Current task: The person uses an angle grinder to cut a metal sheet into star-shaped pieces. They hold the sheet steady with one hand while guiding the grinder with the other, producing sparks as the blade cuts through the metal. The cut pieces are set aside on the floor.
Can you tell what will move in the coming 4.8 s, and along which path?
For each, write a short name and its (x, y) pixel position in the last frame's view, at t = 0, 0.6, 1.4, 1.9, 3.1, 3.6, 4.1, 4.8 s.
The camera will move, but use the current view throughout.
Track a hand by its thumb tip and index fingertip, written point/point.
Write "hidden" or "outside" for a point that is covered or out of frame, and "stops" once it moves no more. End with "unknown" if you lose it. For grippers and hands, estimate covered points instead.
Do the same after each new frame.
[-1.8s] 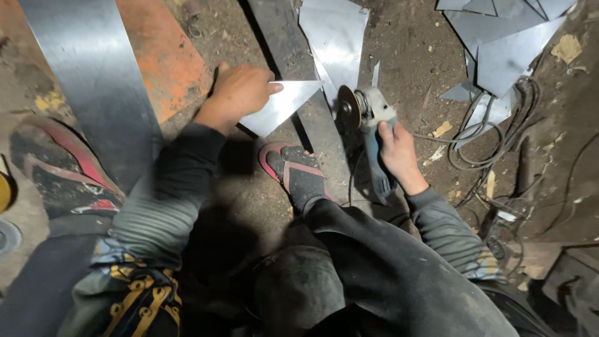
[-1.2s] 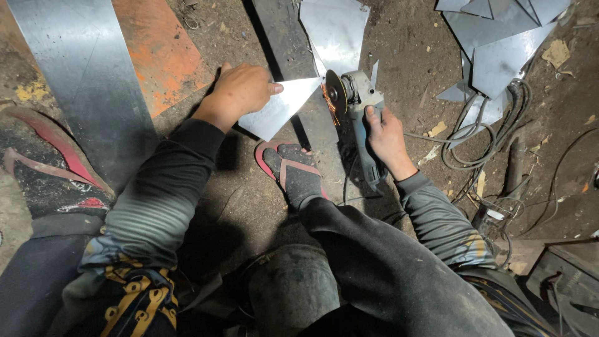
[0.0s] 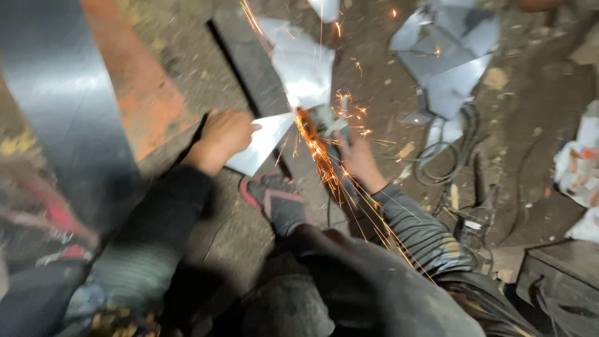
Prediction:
angle grinder: (333, 140) (365, 177) (387, 194) (350, 185) (341, 178) (344, 181) (344, 179) (355, 185)
long metal sheet: (61, 103) (61, 103) (61, 103) (33, 153) (111, 150) (111, 150) (111, 150) (169, 108)
long metal sheet: hidden hidden hidden hidden (41, 160) (67, 150) (67, 139) (102, 104)
left hand: (257, 126)/(245, 132) (260, 136)/(259, 135) (282, 124)/(261, 112) (97, 176)/(41, 192) (83, 183)/(59, 193) (21, 173)/(24, 179) (21, 169)/(0, 168) (166, 176)/(173, 182)
right hand: (336, 136)/(341, 136) (388, 168)/(362, 177) (349, 184)/(336, 180) (368, 171)/(350, 164) (359, 169)/(342, 164) (364, 173)/(345, 167) (364, 170)/(343, 167) (374, 179)/(353, 180)

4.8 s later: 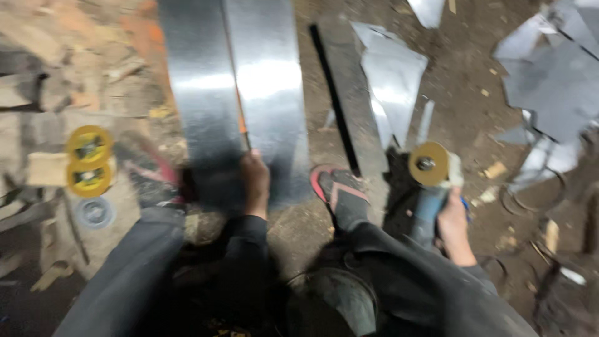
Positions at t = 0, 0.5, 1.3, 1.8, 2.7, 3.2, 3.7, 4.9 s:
angle grinder: (432, 192) (449, 190) (464, 196) (468, 198) (489, 201) (500, 215) (497, 210) (429, 207)
long metal sheet: (269, 89) (311, 80) (360, 74) (405, 71) (418, 90) (415, 108) (369, 109) (373, 132)
left hand: (254, 149)/(259, 156) (271, 154)/(278, 175) (380, 162)/(380, 170) (390, 139)/(367, 154) (426, 117)/(423, 124) (415, 171)/(412, 171) (360, 154)/(356, 162) (351, 137)/(331, 129)
right hand: (458, 189)/(431, 187) (483, 187)/(450, 182) (502, 193)/(460, 185) (502, 196)/(461, 192) (531, 202)/(479, 194) (542, 220)/(490, 208) (540, 210)/(489, 198) (436, 201)/(438, 196)

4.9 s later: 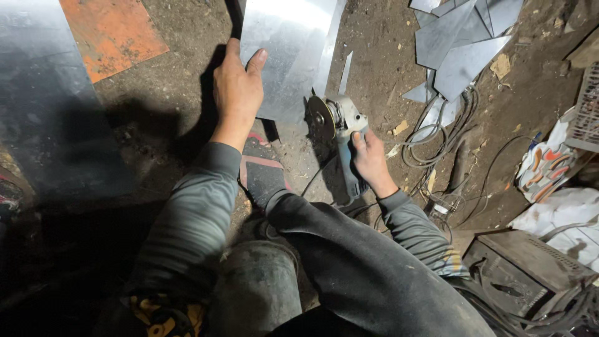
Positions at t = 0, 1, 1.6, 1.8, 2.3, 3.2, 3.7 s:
angle grinder: (346, 140) (348, 128) (348, 121) (348, 118) stops
right hand: (355, 134)/(355, 128) (357, 124)/(357, 121) (355, 120)/(354, 122) stops

